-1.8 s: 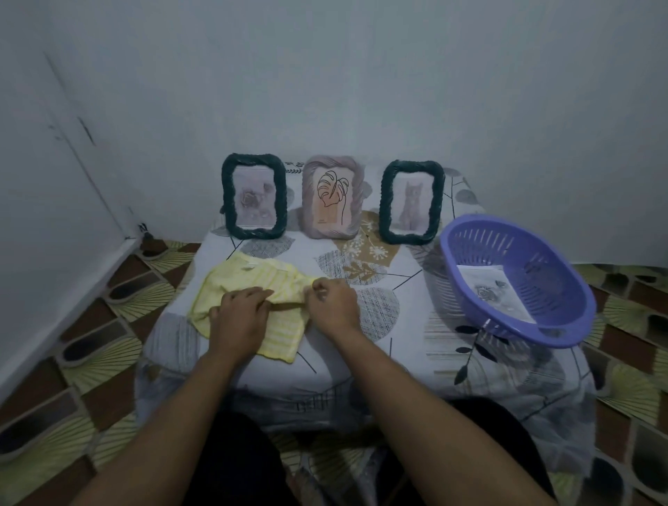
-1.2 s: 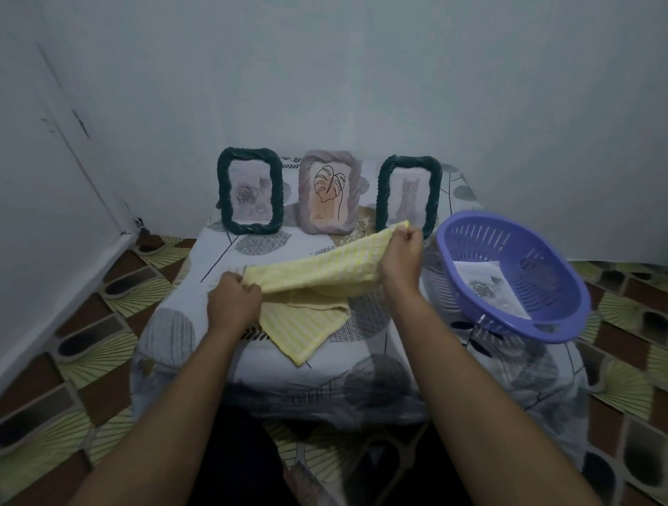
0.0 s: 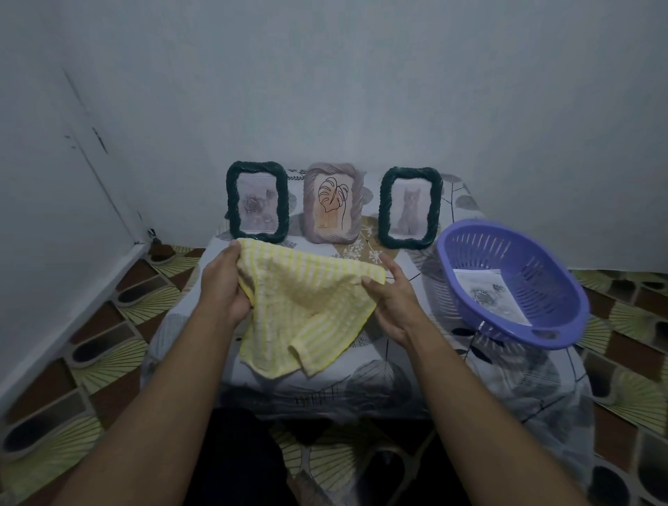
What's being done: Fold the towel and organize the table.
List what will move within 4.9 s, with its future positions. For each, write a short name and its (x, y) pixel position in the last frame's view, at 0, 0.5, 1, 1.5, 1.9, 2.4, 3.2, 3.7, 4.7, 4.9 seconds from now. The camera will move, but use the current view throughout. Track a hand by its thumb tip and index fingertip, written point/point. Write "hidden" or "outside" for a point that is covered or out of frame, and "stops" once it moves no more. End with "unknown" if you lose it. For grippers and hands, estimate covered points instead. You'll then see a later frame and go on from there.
yellow striped towel: (306, 303) (303, 313) (323, 279) (333, 268) (331, 272) (330, 281) (331, 295) (322, 285) (298, 292) (305, 290)
left hand: (242, 244)/(254, 247) (235, 251)/(218, 257) (245, 224)/(244, 222) (251, 227)/(249, 220) (247, 225)/(247, 225) (248, 229)/(245, 232) (332, 229)/(326, 220) (317, 232)/(318, 212) (289, 221)/(294, 205) (291, 225)/(294, 208)
right hand: (361, 283)/(373, 257) (372, 264)/(372, 254) (405, 225)/(410, 213) (410, 233)/(418, 215) (413, 227)/(416, 226) (406, 225)/(407, 227) (344, 226)/(337, 228) (363, 232)/(350, 219) (332, 272)/(340, 267) (335, 270)/(340, 258)

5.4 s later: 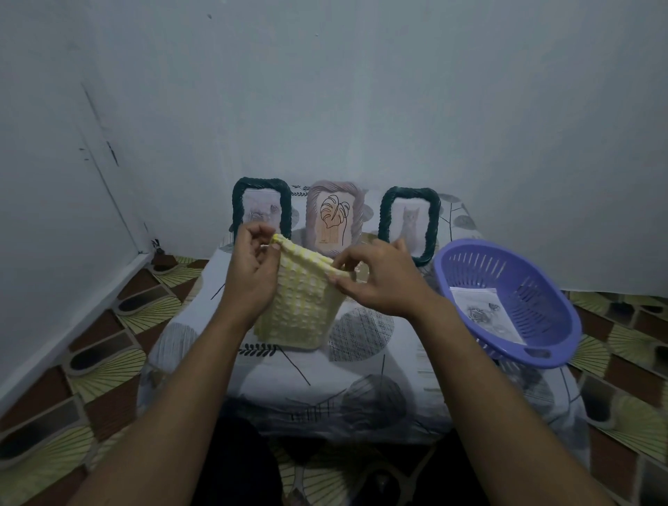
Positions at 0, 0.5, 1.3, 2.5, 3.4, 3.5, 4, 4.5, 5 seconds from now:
yellow striped towel: (300, 295) (300, 310) (306, 296) (317, 326) (322, 316) (323, 316) (321, 319) (329, 318) (328, 321)
left hand: (275, 242)/(276, 229) (262, 246)/(266, 233) (280, 248)/(272, 229) (292, 334)/(286, 339) (292, 288)/(289, 290) (292, 289)/(288, 291) (290, 300)/(284, 290) (332, 309)/(327, 285) (318, 303)/(315, 290)
right hand: (328, 274)/(333, 266) (327, 262)/(334, 262) (336, 259)/(346, 255) (344, 337)/(351, 334) (342, 292)/(348, 302) (342, 292)/(350, 301) (340, 292)/(352, 303) (343, 295)/(356, 304) (339, 297)/(341, 294)

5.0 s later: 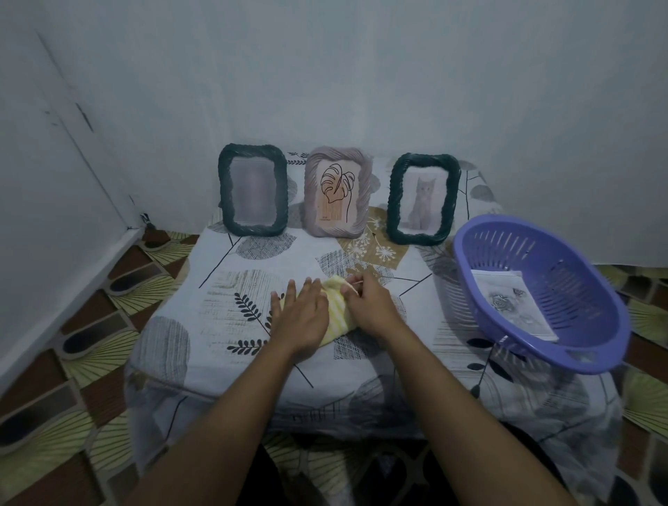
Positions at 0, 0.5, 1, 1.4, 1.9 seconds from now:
yellow striped towel: (332, 311) (285, 317) (217, 307) (216, 304) (206, 303)
left hand: (321, 293)/(316, 276) (270, 282)/(283, 291) (194, 281)/(199, 285) (200, 282)/(193, 257) (238, 287)/(231, 261)
right hand: (344, 285)/(346, 282) (293, 266)/(292, 250) (287, 297)/(295, 274) stops

